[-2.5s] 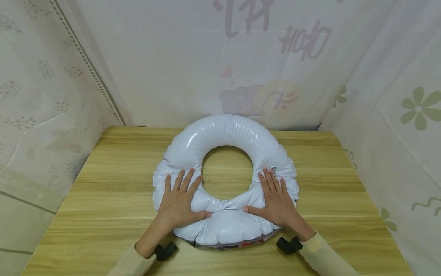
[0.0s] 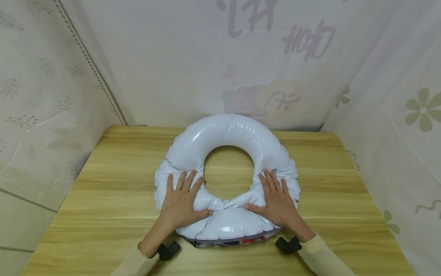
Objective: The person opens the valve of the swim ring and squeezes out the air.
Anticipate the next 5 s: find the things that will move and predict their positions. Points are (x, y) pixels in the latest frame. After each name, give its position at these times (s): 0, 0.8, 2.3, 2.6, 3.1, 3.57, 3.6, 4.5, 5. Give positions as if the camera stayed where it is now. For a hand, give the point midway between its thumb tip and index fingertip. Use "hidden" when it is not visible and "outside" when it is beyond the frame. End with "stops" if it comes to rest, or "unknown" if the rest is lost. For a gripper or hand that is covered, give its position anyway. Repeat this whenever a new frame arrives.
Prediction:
left hand: (202, 196) (202, 197) (202, 192) (208, 197) (218, 207) stops

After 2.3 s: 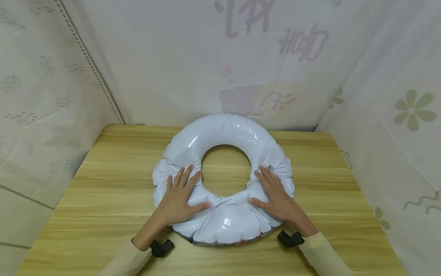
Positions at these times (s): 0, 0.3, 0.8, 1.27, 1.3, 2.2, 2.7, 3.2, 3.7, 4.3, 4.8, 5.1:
left hand: (199, 189) (205, 194) (215, 204) stops
right hand: (248, 187) (243, 194) (230, 205) (230, 204) (230, 204) (231, 200) (230, 200) unknown

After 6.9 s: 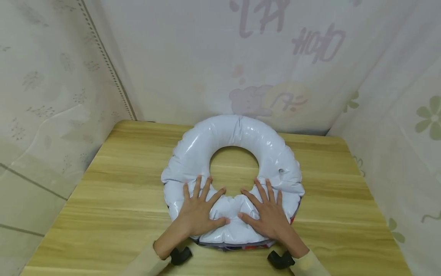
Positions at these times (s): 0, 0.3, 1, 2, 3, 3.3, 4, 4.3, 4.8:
left hand: (222, 205) (217, 202) (220, 150) (225, 123) (227, 127) stops
right hand: (236, 203) (242, 206) (255, 163) (238, 126) (236, 129) unknown

